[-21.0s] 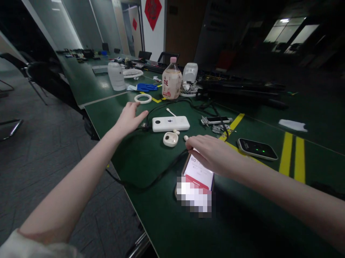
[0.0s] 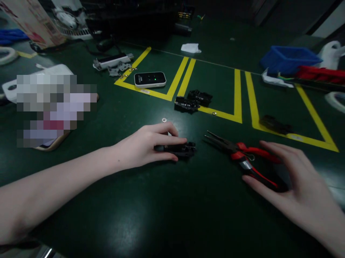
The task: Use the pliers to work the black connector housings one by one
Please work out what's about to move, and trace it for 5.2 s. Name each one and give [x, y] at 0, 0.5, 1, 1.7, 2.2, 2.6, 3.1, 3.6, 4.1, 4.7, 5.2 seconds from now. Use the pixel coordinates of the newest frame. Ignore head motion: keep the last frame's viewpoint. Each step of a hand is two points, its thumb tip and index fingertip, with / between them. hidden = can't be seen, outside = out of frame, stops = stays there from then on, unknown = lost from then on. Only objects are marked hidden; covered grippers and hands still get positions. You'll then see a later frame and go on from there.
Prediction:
red-handled needle-nose pliers: [241, 153] [243, 136] [227, 135] [230, 144] [227, 134] [241, 125] [234, 117] [227, 127] [221, 127] [219, 128] [218, 128]
black connector housing: [176, 149] [180, 143] [183, 142] [186, 141] [188, 142] [190, 143] [190, 143] [187, 143] [186, 141] [191, 144] [191, 145]
left hand: [174, 154]/[189, 142] [181, 155]/[192, 124] [186, 155]/[191, 134] [193, 154]/[195, 133] [195, 155]/[195, 133] [194, 154]/[195, 133] [193, 153]/[194, 132] [194, 157]/[194, 136] [193, 157]/[196, 139] [194, 161]/[199, 138] [194, 160]/[199, 140]
right hand: [246, 176]/[257, 143] [239, 146]/[245, 125] [221, 137]/[226, 119] [223, 142]/[226, 125] [222, 143]/[223, 120] [239, 131]/[234, 112] [242, 115]/[227, 112] [235, 128]/[221, 120] [226, 122]/[219, 120] [222, 121]/[217, 121] [220, 122]/[217, 123]

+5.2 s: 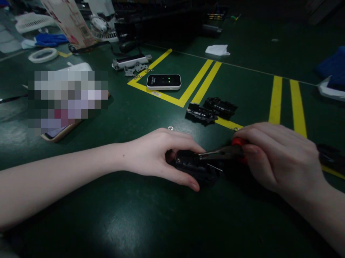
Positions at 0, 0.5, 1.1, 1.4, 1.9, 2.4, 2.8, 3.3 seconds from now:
red-handled needle-nose pliers: [238, 150] [236, 150] [236, 149] [235, 152] [230, 151] [234, 153] [234, 158] [233, 161]
black connector housing: [195, 166] [191, 159] [194, 163] [194, 166] [191, 163] [193, 168] [191, 170] [190, 172]
left hand: [195, 189]/[208, 162] [202, 183]/[206, 155] [210, 191]/[194, 165] [208, 190]/[185, 167] [202, 182]/[183, 160] [204, 192]/[185, 166] [202, 193]/[182, 166] [201, 197]/[183, 169]
right hand: [242, 144]/[237, 143] [241, 142]/[238, 145] [225, 152]/[237, 149] [225, 152]/[236, 149] [222, 151]/[235, 153] [225, 152]/[237, 156] [221, 156]/[239, 158] [227, 158]/[235, 159]

